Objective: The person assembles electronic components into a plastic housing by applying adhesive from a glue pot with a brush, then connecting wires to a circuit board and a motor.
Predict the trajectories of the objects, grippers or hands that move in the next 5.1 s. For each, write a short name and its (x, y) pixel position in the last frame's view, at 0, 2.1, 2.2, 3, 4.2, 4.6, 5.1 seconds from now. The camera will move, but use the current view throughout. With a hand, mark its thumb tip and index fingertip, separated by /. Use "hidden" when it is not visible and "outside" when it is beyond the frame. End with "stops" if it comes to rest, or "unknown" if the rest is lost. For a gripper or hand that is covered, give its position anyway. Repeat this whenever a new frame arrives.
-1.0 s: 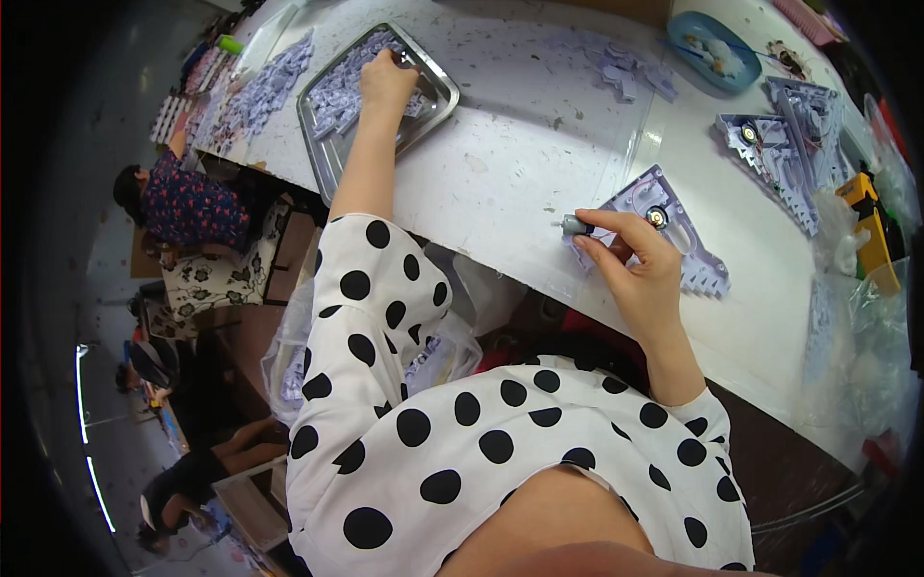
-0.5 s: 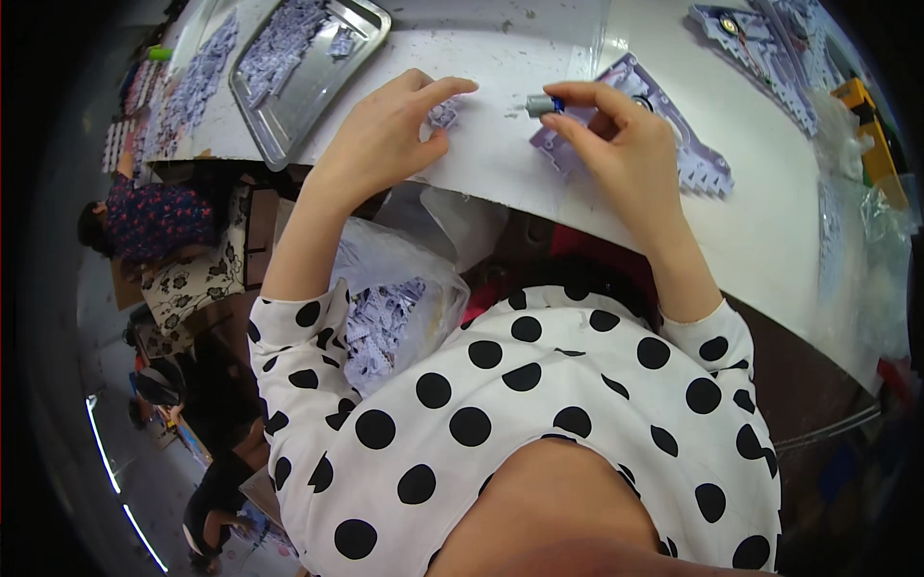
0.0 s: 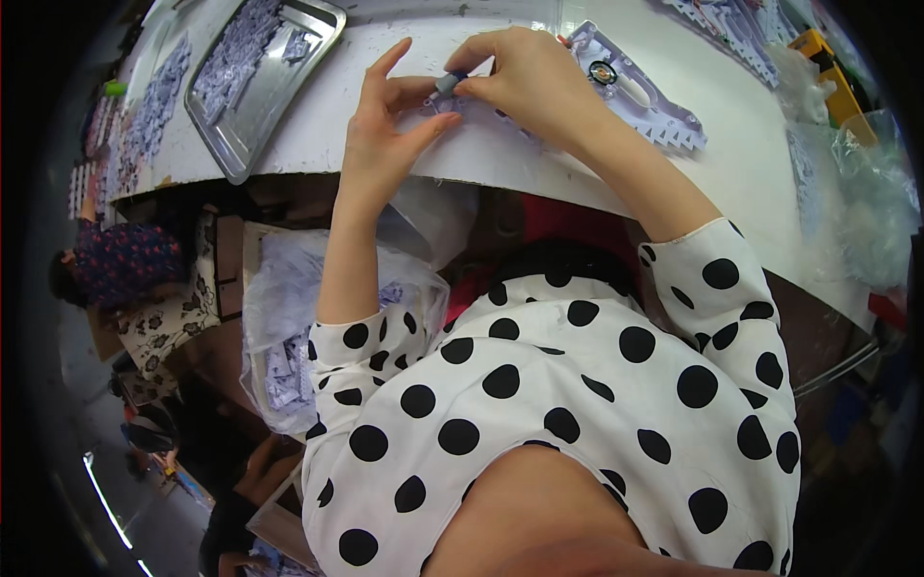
small grey motor with blue cap: (449, 84) (468, 74) stops
small lavender plastic motor casing: (445, 104) (455, 92) (461, 91) (459, 93) (456, 93) (451, 96) (457, 91)
blue-handled glue brush: hidden (404, 69) (421, 78) (433, 75) (417, 61) (433, 54) (435, 56)
left hand: (456, 118)/(412, 44) (327, 63)/(323, 59) (363, 69)/(355, 64) (398, 59)/(390, 53) (376, 42)/(365, 40) (393, 26)/(384, 24) (415, 31)/(405, 31)
right hand: (459, 83)/(453, 65) (488, 75)/(484, 63) (493, 76)/(489, 62) (494, 76)/(491, 65) (491, 75)/(489, 65) stops

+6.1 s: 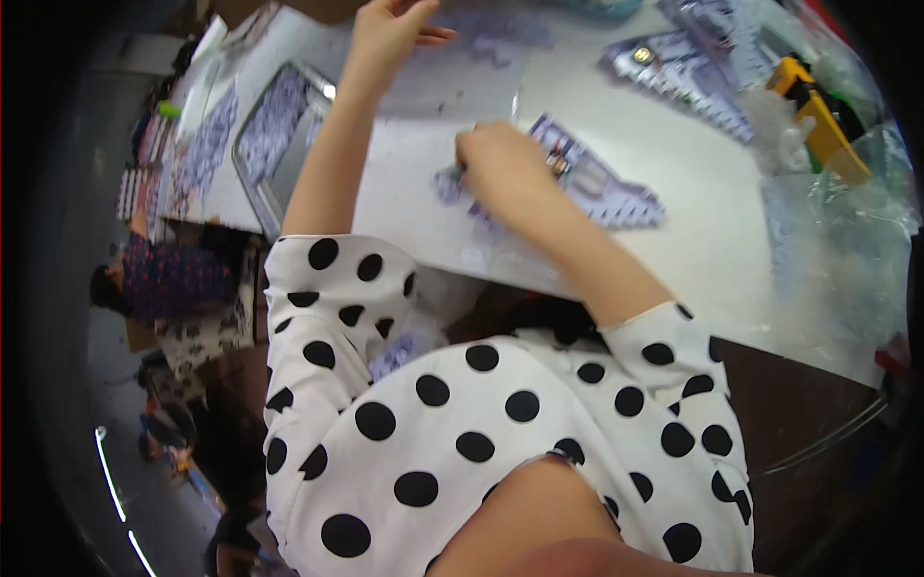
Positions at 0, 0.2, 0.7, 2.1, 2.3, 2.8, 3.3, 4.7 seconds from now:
small grey motor with blue cap: (456, 172) (463, 168) (466, 176) (457, 168) (452, 165) (437, 166) (442, 163) hidden
small lavender plastic motor casing: (448, 185) (450, 184) (452, 192) (440, 183) (435, 181) (423, 183) (426, 181) (451, 187)
small lavender plastic cover: hidden hidden hidden (436, 156) (430, 155) (422, 161) (427, 159) (445, 177)
left hand: (427, 6)/outside (397, 118)/(405, 101) (469, 60)/(473, 40) (436, 200)/(426, 170) (432, 199)/(421, 169) (418, 201)/(411, 173) (424, 200)/(417, 173) (448, 212)/(453, 191)
right hand: (472, 174)/(468, 162) (481, 172)/(479, 155) (483, 174)/(478, 172) (493, 147)/(483, 143) (494, 146)/(491, 140) (480, 155)/(479, 152) (470, 156)/(470, 153) (487, 165)/(473, 171)

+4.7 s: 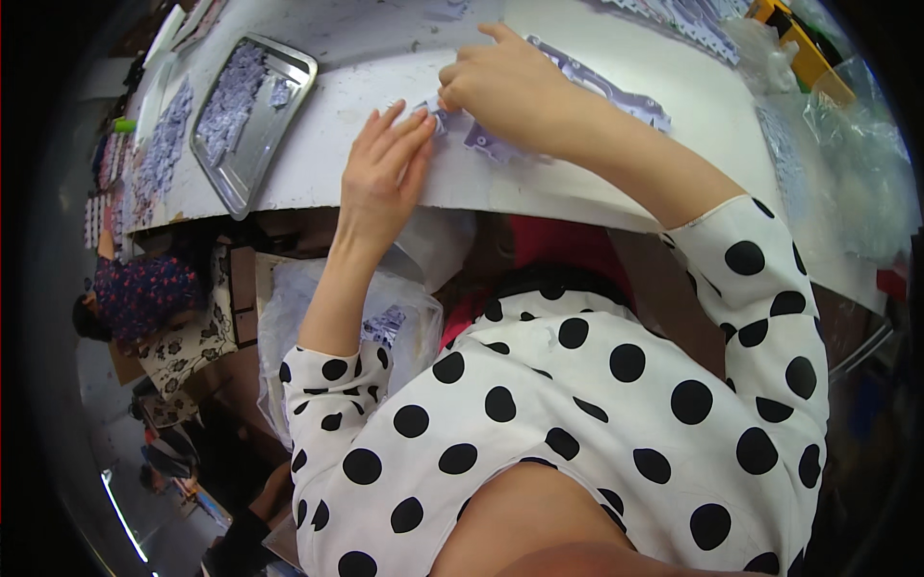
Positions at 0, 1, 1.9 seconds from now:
small lavender plastic motor casing: (435, 118) (525, 74) (477, 113)
lavender serrated housing with wiring: (585, 87) (566, 101) (554, 109)
small lavender plastic cover: (427, 108) (507, 43) hidden
left hand: (432, 145)/(437, 121) (509, 96)/(490, 69) (486, 124)/(479, 96)
right hand: (472, 92)/(457, 101) (623, 136)/(637, 78) (623, 133)/(600, 114)

